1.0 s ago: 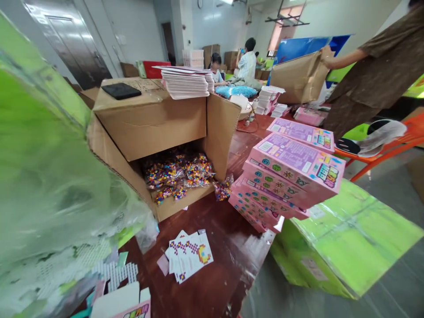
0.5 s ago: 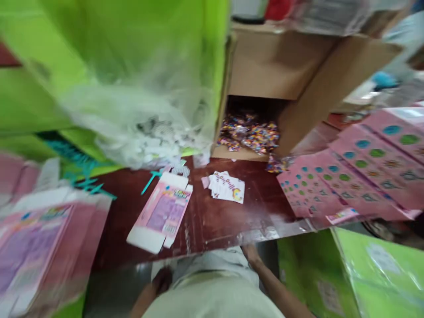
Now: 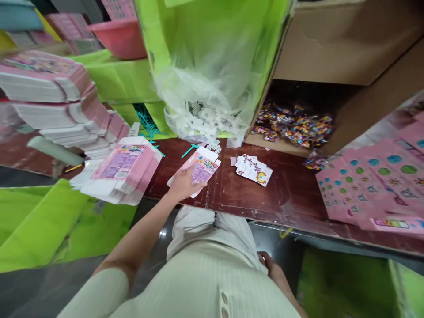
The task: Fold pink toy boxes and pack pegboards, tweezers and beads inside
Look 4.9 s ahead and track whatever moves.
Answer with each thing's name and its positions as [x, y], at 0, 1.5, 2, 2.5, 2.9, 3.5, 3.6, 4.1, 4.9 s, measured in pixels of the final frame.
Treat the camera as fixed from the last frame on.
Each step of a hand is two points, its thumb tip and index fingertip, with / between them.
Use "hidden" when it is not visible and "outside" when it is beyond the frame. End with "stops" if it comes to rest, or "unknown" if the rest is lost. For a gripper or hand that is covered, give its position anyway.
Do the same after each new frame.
pink toy box: [197, 170] [231, 221] [235, 216] [232, 215] [224, 204] [209, 203] [207, 199] [196, 204] [226, 205]
teal plastic tweezers: [189, 150] [189, 150] [189, 150] [189, 150] [189, 150] [227, 156] [234, 158] [275, 164] [238, 141]
white bead pattern card: [257, 172] [257, 172] [257, 172] [257, 172] [257, 172] [257, 172] [257, 172] [256, 172] [222, 154]
left hand: [202, 184]/[195, 169] [220, 170]/[220, 168] [207, 175]/[207, 170] [190, 168]/[193, 171] [180, 167]/[182, 168] [201, 192]/[202, 173] [205, 188]/[203, 167] [202, 176]/[193, 170] [212, 172]/[211, 168]
right hand: [256, 254]/[255, 256] [244, 179]/[241, 171] [224, 170]/[222, 173] [211, 172]/[202, 164] [208, 160]/[196, 153] [203, 145]/[204, 147] [203, 143]/[202, 145] [264, 171]/[273, 170] [223, 150]/[234, 142]

